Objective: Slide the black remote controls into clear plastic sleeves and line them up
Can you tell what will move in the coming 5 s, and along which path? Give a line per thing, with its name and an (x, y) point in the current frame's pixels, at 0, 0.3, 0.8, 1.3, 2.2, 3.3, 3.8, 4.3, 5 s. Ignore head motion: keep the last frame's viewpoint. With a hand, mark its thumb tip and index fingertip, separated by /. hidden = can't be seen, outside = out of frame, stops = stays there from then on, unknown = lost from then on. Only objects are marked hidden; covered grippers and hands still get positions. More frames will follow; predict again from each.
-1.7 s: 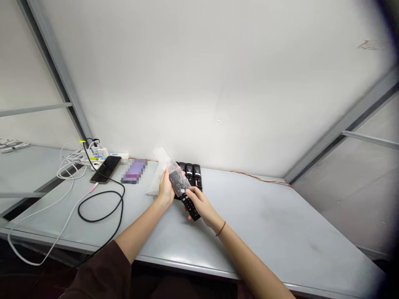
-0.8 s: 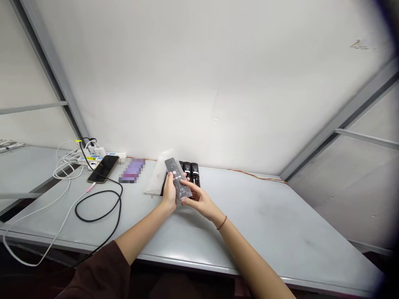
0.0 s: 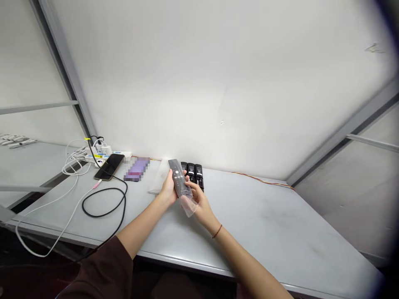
black remote control: (179, 179) (177, 176) (180, 173) (183, 176) (200, 174) (234, 181) stops
clear plastic sleeve: (182, 187) (181, 183) (181, 180) (183, 176) (200, 174) (234, 181) stops
black remote control: (199, 174) (199, 174) (199, 174) (199, 174) (199, 174) (199, 174) (199, 174) (199, 174) (210, 180)
left hand: (172, 169)/(185, 172) (175, 168)/(182, 169) (177, 167)/(184, 165) (182, 170)/(189, 170) (190, 177)/(188, 170) (193, 184)/(195, 183) (193, 185)/(195, 184) (197, 175)/(200, 177) (211, 190)/(210, 180)
right hand: (182, 197)/(184, 184) (187, 194)/(185, 188) (187, 205)/(179, 197) (189, 199)/(184, 204) (202, 182)/(198, 181) (240, 185)/(243, 182) (241, 186)/(243, 183) (201, 196)/(203, 184) (201, 210)/(202, 198)

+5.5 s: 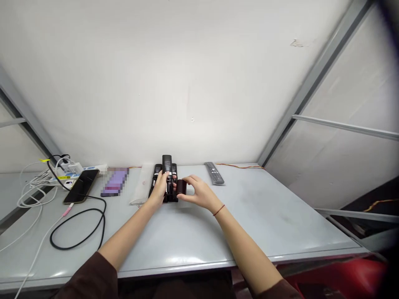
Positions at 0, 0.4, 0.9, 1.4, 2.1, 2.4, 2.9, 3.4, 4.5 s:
black remote control: (167, 174) (168, 176) (171, 177) (171, 178) (169, 181) (174, 178) (183, 177) (177, 176) (181, 190)
black battery cover: (181, 188) (167, 190) (170, 191) (171, 191) hidden hidden hidden hidden hidden
left hand: (169, 171)/(171, 171) (163, 172)/(176, 172) (167, 172)/(174, 174) (168, 173)/(173, 175) (163, 171)/(161, 169) (163, 172)/(161, 172) (179, 183)/(175, 175) (174, 179)/(171, 171) (141, 177)/(140, 177)
right hand: (179, 196)/(180, 183) (170, 199)/(169, 184) (172, 201)/(173, 176) (174, 200)/(173, 177) unknown

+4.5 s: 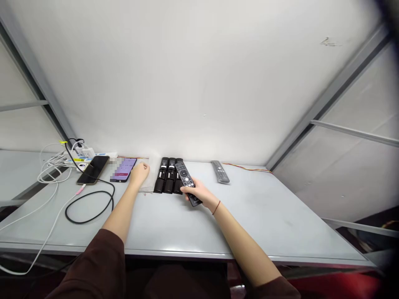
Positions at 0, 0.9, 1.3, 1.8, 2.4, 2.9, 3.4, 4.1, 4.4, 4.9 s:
black remote control: (188, 183) (181, 196) (181, 193) (178, 185) (174, 172) (168, 176) (170, 172) (172, 167) (173, 169) (176, 171)
clear plastic sleeve: (149, 174) (160, 169) (163, 167) (172, 168) (172, 168) (169, 180) (172, 180) (172, 173) (173, 171) (176, 171)
left hand: (149, 167)/(148, 167) (155, 161)/(154, 162) (157, 163)/(159, 162) (168, 170)/(173, 168) (170, 172)/(176, 170) (160, 163)/(172, 164) (168, 166)/(176, 167) (172, 164)/(174, 160) (172, 165)/(176, 163) (176, 165)/(178, 165)
right hand: (181, 190)/(185, 185) (180, 208)/(179, 198) (177, 202)/(178, 195) (181, 176)/(179, 178) (175, 193)/(173, 176) (172, 198)/(168, 183) (178, 189)/(172, 181) (176, 190)/(167, 193) (175, 193)/(168, 195) (174, 191)/(174, 193)

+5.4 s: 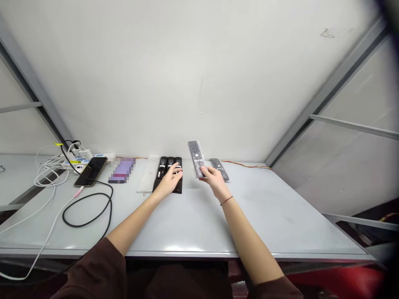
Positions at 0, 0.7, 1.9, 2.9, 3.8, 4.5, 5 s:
black remote control: (198, 159) (229, 169) stops
clear plastic sleeve: (198, 159) (229, 169) stops
black remote control: (178, 167) (178, 167) (177, 169) (168, 174) (171, 170) stops
left hand: (181, 172)/(179, 163) (224, 182)/(227, 175) (178, 170)/(178, 170) (166, 165)/(172, 166) (167, 162)/(181, 166) (173, 165)/(181, 170) (170, 164)/(179, 166)
right hand: (200, 167)/(197, 169) (235, 172)/(231, 176) (176, 195)/(182, 185) (185, 193)/(181, 184) (174, 192)/(173, 179) (175, 195)/(177, 171) (178, 191)/(178, 172)

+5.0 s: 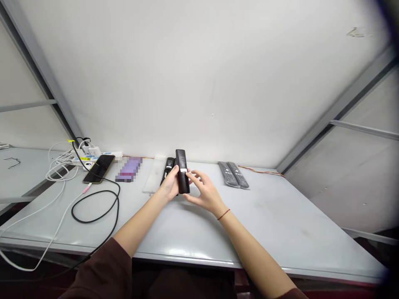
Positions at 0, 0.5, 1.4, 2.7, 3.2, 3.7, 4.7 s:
black remote control: (183, 171) (182, 174) (191, 170) (184, 190) (182, 194) stops
left hand: (179, 165)/(188, 167) (175, 163)/(174, 161) (189, 172)/(186, 161) (148, 161)/(149, 159) (151, 162)/(152, 160) stops
right hand: (186, 194)/(186, 174) (199, 175)/(194, 173) (208, 171)/(204, 171) (187, 204)/(188, 196) (187, 210)/(185, 201) stops

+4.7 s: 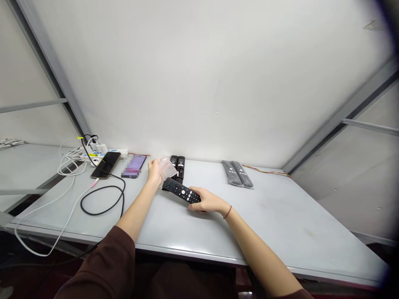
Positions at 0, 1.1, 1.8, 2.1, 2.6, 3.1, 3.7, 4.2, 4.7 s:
black remote control: (184, 193) (187, 179) (187, 168) (177, 176) (183, 169) (183, 171) (184, 168) (178, 162) (183, 164)
clear plastic sleeve: (165, 167) (180, 162) (186, 163) (175, 170) (185, 177) (186, 179) (187, 177) (181, 170) (183, 165)
left hand: (158, 159)/(156, 159) (176, 166)/(184, 166) unknown
right hand: (191, 208)/(187, 199) (184, 186)/(186, 179) (187, 190)/(185, 177) (181, 200)/(177, 184) (186, 190)/(185, 179) (189, 188)/(186, 179) (190, 187)/(189, 180) (193, 192)/(186, 189) (189, 193)/(181, 188)

